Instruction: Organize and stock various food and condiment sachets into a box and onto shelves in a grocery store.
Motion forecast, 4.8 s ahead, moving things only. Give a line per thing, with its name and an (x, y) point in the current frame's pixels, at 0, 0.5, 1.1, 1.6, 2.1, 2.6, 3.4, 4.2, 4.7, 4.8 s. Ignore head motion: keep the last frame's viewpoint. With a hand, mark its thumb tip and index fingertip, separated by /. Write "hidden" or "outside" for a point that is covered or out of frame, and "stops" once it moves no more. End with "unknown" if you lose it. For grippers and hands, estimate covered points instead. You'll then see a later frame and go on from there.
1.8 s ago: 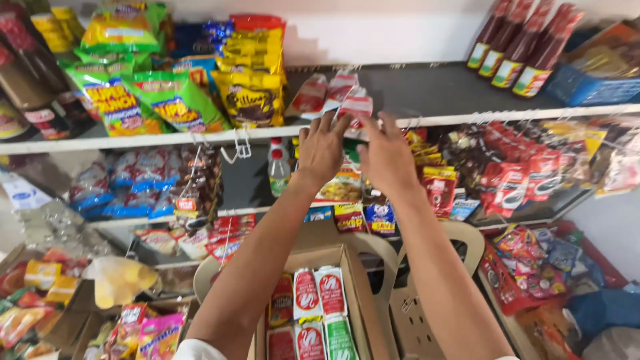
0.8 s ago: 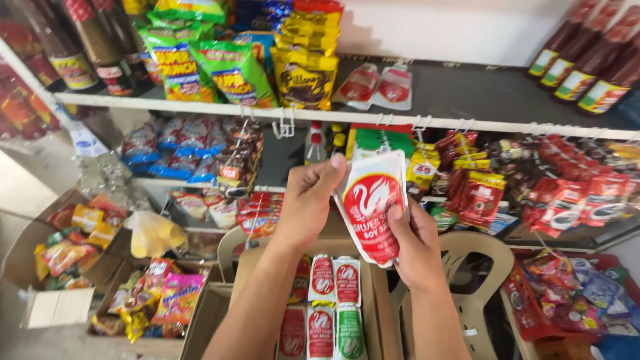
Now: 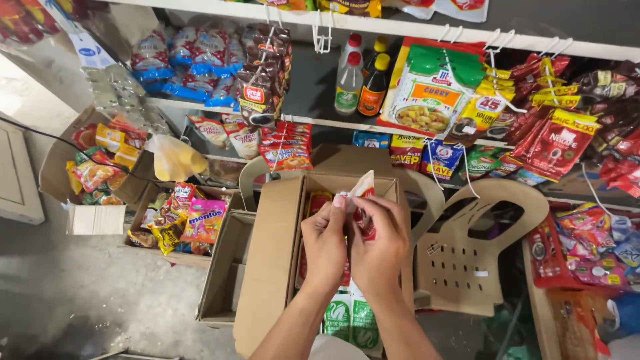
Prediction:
red and white soy sauce pouch: (363, 207) (359, 208) (366, 223) (386, 228) (385, 241) (348, 250) (333, 242) (345, 226) (339, 203) (336, 201)
left hand: (340, 199)/(352, 224) (342, 207)/(360, 225) (343, 210)/(364, 224) (367, 216)/(385, 236) (366, 217)/(377, 242) (337, 237)/(341, 241) (327, 243)/(329, 235) (339, 225)/(339, 218) (333, 220)/(327, 193) (335, 223)/(328, 200)
right hand: (352, 218)/(360, 198) (355, 216)/(358, 211) (385, 228)/(392, 219) (397, 235)/(409, 251) (414, 241)/(438, 206) (346, 264)/(346, 254) (334, 260)/(336, 245) (344, 257)/(345, 236) (341, 223)/(346, 209) (354, 209)/(354, 205)

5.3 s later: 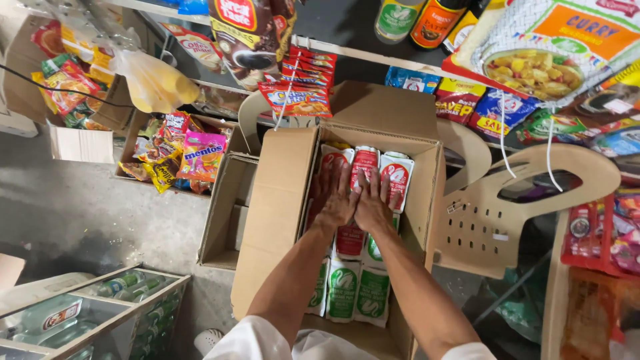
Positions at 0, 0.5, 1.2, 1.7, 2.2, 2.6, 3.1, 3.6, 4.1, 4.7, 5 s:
red and white soy sauce pouch: (334, 168) (335, 174) (336, 171) (334, 175) (332, 178) (334, 180) (329, 184) stops
left hand: (360, 193)/(346, 166) (348, 187)/(339, 164) (346, 192)/(344, 168) (356, 199)/(341, 170) (357, 201)/(364, 181) (360, 199)/(365, 180) (357, 213)/(352, 181) (358, 256)/(353, 226) (437, 287)/(435, 233) (386, 155)/(398, 118) (377, 167)/(423, 136)
right hand: (356, 196)/(361, 173) (377, 207)/(390, 183) (364, 223)/(364, 192) (366, 224)/(364, 204) (362, 217)/(359, 209) (364, 219)/(361, 208) (367, 241)/(372, 233) (362, 260)/(369, 240) (420, 207)/(372, 190) (462, 193)/(381, 163) (442, 182)/(401, 162)

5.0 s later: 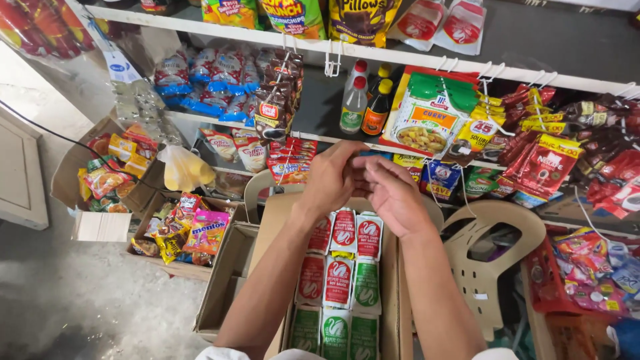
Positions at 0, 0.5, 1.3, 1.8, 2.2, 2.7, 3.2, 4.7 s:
red and white soy sauce pouch: (462, 27) (462, 27) (492, 20) (519, 27) outside (494, 262) (447, 304) (329, 263)
left hand: (346, 164)/(363, 146) (428, 111)/(439, 90) (467, 61)/(462, 20) (471, 60)/outside (587, 124)/(595, 89) (467, 305)/(475, 301) (422, 345)/(435, 347) (310, 292)/(314, 302)
right hand: (375, 167)/(358, 163) (491, 94)/(482, 94) (474, 50)/(478, 43) (542, 21)/(547, 17) outside (515, 243)/(514, 228) (457, 298)/(441, 286) (330, 267)/(332, 254)

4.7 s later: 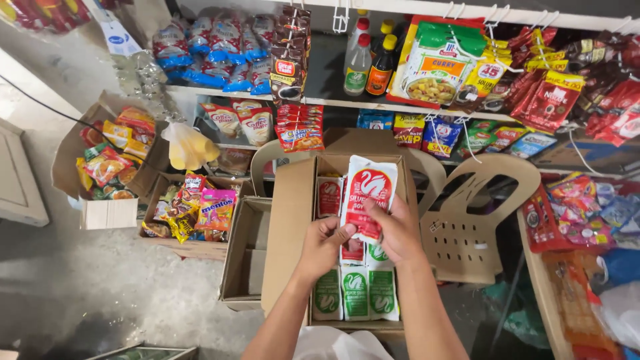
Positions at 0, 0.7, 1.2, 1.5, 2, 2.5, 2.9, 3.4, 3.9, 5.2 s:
red and white soy sauce pouch: (368, 198) (349, 216) (389, 218) (377, 233) (380, 246) (374, 251) (365, 238) (349, 237) (360, 212) (367, 272)
left hand: (352, 227)/(356, 236) (351, 238)/(348, 256) (374, 231)/(370, 225) (373, 244)/(370, 239) (382, 235)/(365, 226) (349, 233)/(352, 235) (210, 239)/(232, 253) (303, 208)/(315, 216) (346, 198)/(367, 210) (357, 255)/(355, 254)
right hand: (369, 201)/(368, 190) (353, 206)/(372, 170) (444, 179)/(387, 168) (399, 203)/(378, 204) (377, 240)/(375, 228) (374, 237)/(368, 233) (374, 222)/(370, 217) (353, 215)/(348, 210) (380, 215)/(380, 204) (372, 287)/(372, 276)

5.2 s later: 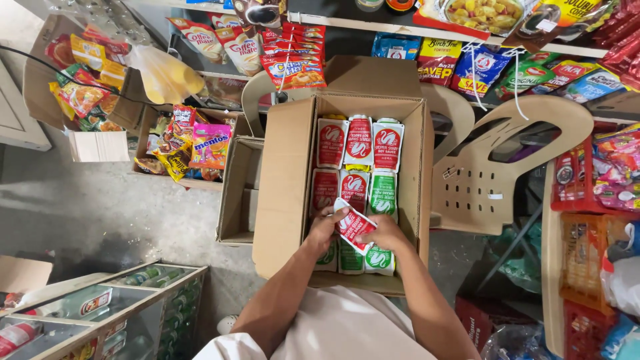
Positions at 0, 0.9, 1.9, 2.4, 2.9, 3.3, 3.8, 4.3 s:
red and white soy sauce pouch: (354, 226) (383, 193) (387, 187) stops
left hand: (345, 209)/(344, 207) (373, 192)/(374, 186) (378, 194)/(368, 163) (393, 195)/(391, 173) (391, 199)/(391, 172) (390, 201)/(390, 174) (391, 199)/(391, 170) (380, 162)/(378, 165)
right hand: (357, 241)/(360, 230) (374, 220)/(399, 206) (380, 233)/(386, 202) (374, 236)/(385, 206) (372, 234)/(382, 204) (370, 235)/(383, 204) (369, 235)/(383, 202) (377, 230)/(379, 203)

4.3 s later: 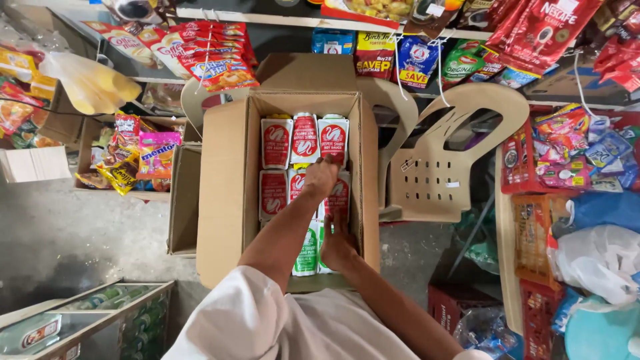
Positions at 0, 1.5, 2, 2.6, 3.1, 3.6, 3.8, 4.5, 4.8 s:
left hand: (330, 170)/(330, 173) (323, 171)/(325, 150) (337, 179)/(334, 159) (328, 220)/(320, 214) (326, 218)/(327, 212) (321, 239)/(325, 229) (326, 240)/(322, 232) (329, 234)/(319, 224) (329, 233)/(323, 229)
right hand: (328, 243)/(329, 214) (325, 245)/(329, 213) (326, 249)/(331, 215) (337, 240)/(327, 224) (352, 210)/(340, 212) (333, 279)/(334, 276) (333, 274)/(334, 273) (333, 267)/(331, 260) (327, 283)/(329, 280)

